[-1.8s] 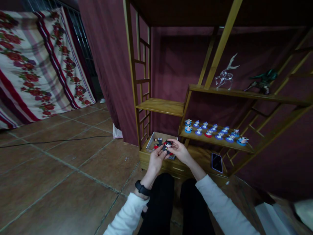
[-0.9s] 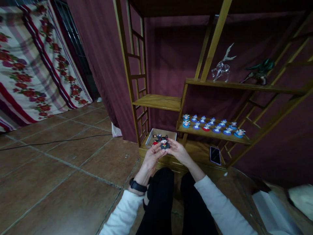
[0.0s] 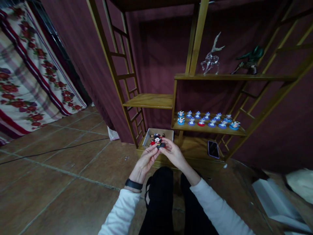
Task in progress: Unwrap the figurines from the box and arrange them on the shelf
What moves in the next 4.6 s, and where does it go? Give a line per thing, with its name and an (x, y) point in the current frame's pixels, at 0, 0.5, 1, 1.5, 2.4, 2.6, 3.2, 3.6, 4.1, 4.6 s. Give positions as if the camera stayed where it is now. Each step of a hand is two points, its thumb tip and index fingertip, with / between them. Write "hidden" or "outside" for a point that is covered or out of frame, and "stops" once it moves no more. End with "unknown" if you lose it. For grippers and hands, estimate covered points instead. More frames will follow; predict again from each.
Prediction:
black-haired figurine with red hair ties and dark base: (158, 142) (159, 142) (164, 146) (166, 147) (161, 143) (157, 139) (157, 140) (167, 149) (172, 160) (172, 160)
left hand: (158, 149)/(158, 144) (159, 150)/(159, 144) (166, 154)/(163, 146) (167, 156)/(165, 147) (162, 150)/(159, 143) (158, 147)/(155, 140) (157, 147)/(155, 140) (168, 157)/(166, 149) (173, 166)/(171, 159) (174, 166)/(173, 162)
right hand: (160, 149)/(161, 139) (162, 149)/(162, 142) (164, 149)/(166, 148) (166, 152)/(168, 150) (160, 144)/(159, 136) (157, 140)/(156, 133) (159, 148)/(158, 140) (168, 157)/(166, 150) (172, 166)/(172, 159) (174, 162)/(172, 158)

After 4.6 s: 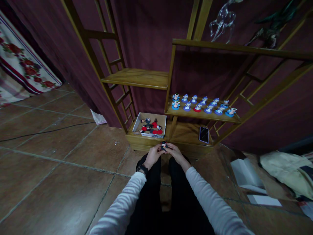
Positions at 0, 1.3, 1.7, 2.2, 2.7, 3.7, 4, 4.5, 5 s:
black-haired figurine with red hair ties and dark base: (163, 146) (165, 148) (165, 149) (165, 147) (164, 144) (151, 131) (137, 103) (123, 74) (116, 71)
left hand: (165, 152)/(165, 148) (164, 149)/(164, 145) (164, 149)/(164, 146) (164, 147)/(164, 145) (163, 147)/(163, 144) (145, 135)/(147, 131) (131, 120)/(135, 114) (147, 141)/(149, 138) (153, 148)/(154, 143)
right hand: (165, 149)/(164, 144) (166, 152)/(165, 144) (166, 152)/(166, 145) (166, 149)/(164, 144) (164, 148)/(164, 144) (150, 132)/(149, 126) (134, 103)/(134, 96) (119, 74)/(118, 67) (112, 69)/(111, 64)

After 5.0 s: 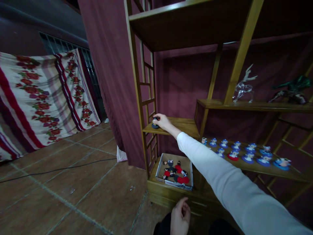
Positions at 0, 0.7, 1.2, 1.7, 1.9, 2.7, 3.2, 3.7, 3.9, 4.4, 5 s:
left hand: (189, 209)/(189, 200) (186, 210)/(189, 201) (187, 210)/(190, 203) (188, 210)/(191, 205) (188, 210)/(191, 205) (162, 178)/(159, 177) (158, 168)/(155, 165) (162, 166)/(161, 163) (168, 164)/(169, 162) (171, 169)/(173, 165) (171, 169)/(173, 166)
right hand: (154, 122)/(153, 118) (150, 124)/(151, 118) (151, 129)/(153, 117) (152, 128)/(155, 117) (152, 129)/(154, 118) (180, 173)/(176, 172) (164, 177)/(164, 175) (181, 167)/(181, 167) (187, 172)/(187, 171) (187, 173)/(186, 172) (188, 172)/(187, 169)

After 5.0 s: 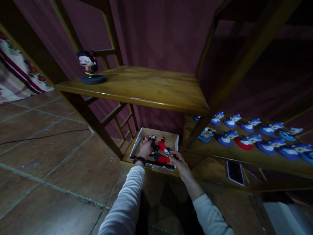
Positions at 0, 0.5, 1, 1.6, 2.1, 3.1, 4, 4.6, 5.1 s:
small black figurine with dark round base: (153, 145) (152, 143) (155, 152) (156, 164) (169, 177) (172, 182) (172, 185) (168, 177) (168, 175)
left hand: (150, 148)/(153, 144) (153, 144)/(153, 141) (158, 158)/(158, 156) (157, 170)/(156, 163) (165, 188)/(165, 178) (171, 193)/(169, 187) (172, 190)/(170, 188) (167, 187)/(166, 184) (168, 187)/(167, 185)
right hand: (170, 157)/(171, 152) (171, 157)/(171, 153) (172, 159)/(171, 156) (173, 169)/(172, 162) (171, 191)/(171, 183) (175, 194)/(171, 189) (176, 195)/(168, 187) (172, 191)/(171, 183) (172, 187)/(172, 186)

